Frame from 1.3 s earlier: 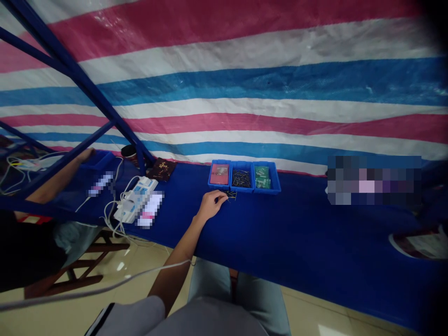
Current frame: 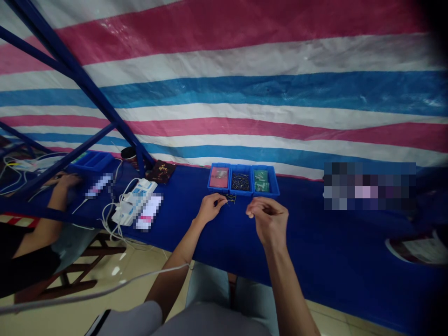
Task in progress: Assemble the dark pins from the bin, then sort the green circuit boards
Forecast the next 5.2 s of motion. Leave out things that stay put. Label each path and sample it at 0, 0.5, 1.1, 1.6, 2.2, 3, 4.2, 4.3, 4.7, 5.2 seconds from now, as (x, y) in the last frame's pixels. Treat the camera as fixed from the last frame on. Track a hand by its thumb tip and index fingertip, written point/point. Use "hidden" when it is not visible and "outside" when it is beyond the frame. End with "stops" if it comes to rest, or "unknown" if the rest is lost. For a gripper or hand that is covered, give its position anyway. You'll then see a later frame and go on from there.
right hand: (247, 205)/(252, 200) (235, 203)/(232, 202) stops

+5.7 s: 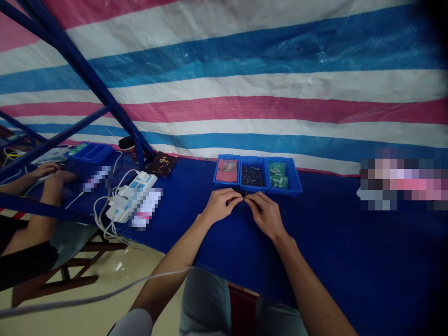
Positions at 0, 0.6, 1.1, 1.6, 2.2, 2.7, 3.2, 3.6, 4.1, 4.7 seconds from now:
small dark pin: (244, 198) (246, 198) (253, 182) hidden hidden hidden hidden hidden hidden hidden
left hand: (242, 199)/(243, 200) (241, 198)/(242, 199) (228, 188)/(222, 197) (234, 192)/(228, 193) (233, 192)/(233, 194) (240, 198)/(242, 193) (241, 198)/(243, 198) (242, 201)/(245, 199) stops
right hand: (249, 200)/(243, 199) (252, 196)/(258, 210) (254, 183)/(255, 177) (249, 199)/(247, 197) (248, 199)/(246, 199) (251, 196)/(248, 197) (249, 198)/(247, 197) (248, 199)/(245, 202) (247, 199)/(244, 201) (248, 198)/(250, 210)

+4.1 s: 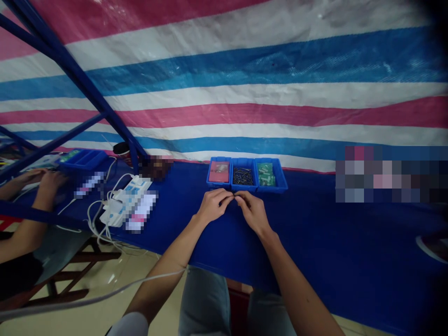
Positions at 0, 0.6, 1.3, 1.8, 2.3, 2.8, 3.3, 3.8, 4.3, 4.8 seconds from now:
small dark pin: (234, 196) (236, 197) (234, 196) (235, 196) (233, 194) (233, 195) (234, 195) (234, 194) (233, 195) (253, 188)
left hand: (232, 198)/(235, 198) (234, 200)/(236, 200) (232, 198)/(234, 198) (232, 197)/(234, 197) (230, 195)/(231, 196) (231, 195)/(231, 196) (230, 195)/(230, 197) (230, 195)/(230, 196) (230, 195)/(230, 197) (223, 191)/(223, 192)
right hand: (237, 197)/(235, 199) (238, 196)/(241, 208) (238, 197)/(235, 198) (240, 195)/(239, 205) (239, 196)/(236, 196) (239, 196)/(237, 198) (239, 195)/(239, 200) (239, 196)/(236, 196) (240, 196)/(236, 195) (254, 188)/(252, 191)

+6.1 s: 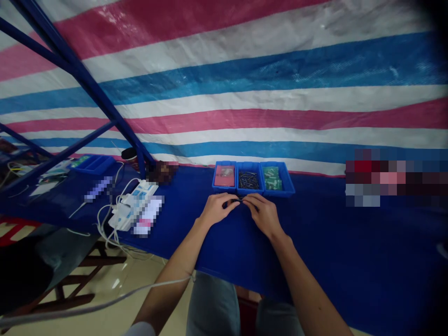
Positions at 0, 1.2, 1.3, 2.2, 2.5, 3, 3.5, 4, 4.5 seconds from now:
right hand: (247, 201)/(241, 199) (245, 200)/(243, 205) (245, 200)/(244, 207) (244, 203)/(240, 203) (244, 201)/(242, 206) (246, 200)/(245, 203) (245, 201)/(242, 203) (246, 199)/(247, 208) (246, 200)/(242, 201)

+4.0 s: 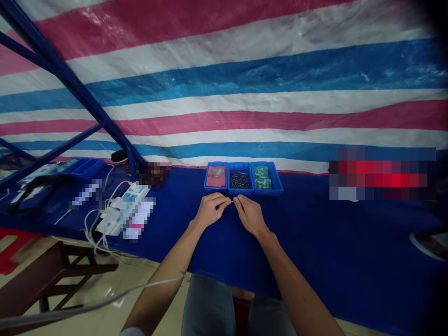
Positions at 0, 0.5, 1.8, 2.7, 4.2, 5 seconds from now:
small dark pin: (232, 201) (232, 199) (232, 200) (233, 200) (231, 198) (245, 182)
left hand: (230, 202)/(233, 202) (230, 201)/(231, 201) (229, 201)/(232, 201) (229, 200)/(232, 201) (227, 200)/(229, 200) (219, 196)/(220, 197)
right hand: (236, 199)/(237, 208) (235, 200)/(232, 201) (236, 200)/(236, 207) (237, 197)/(238, 207) (237, 200)/(234, 200) (247, 186)/(246, 185)

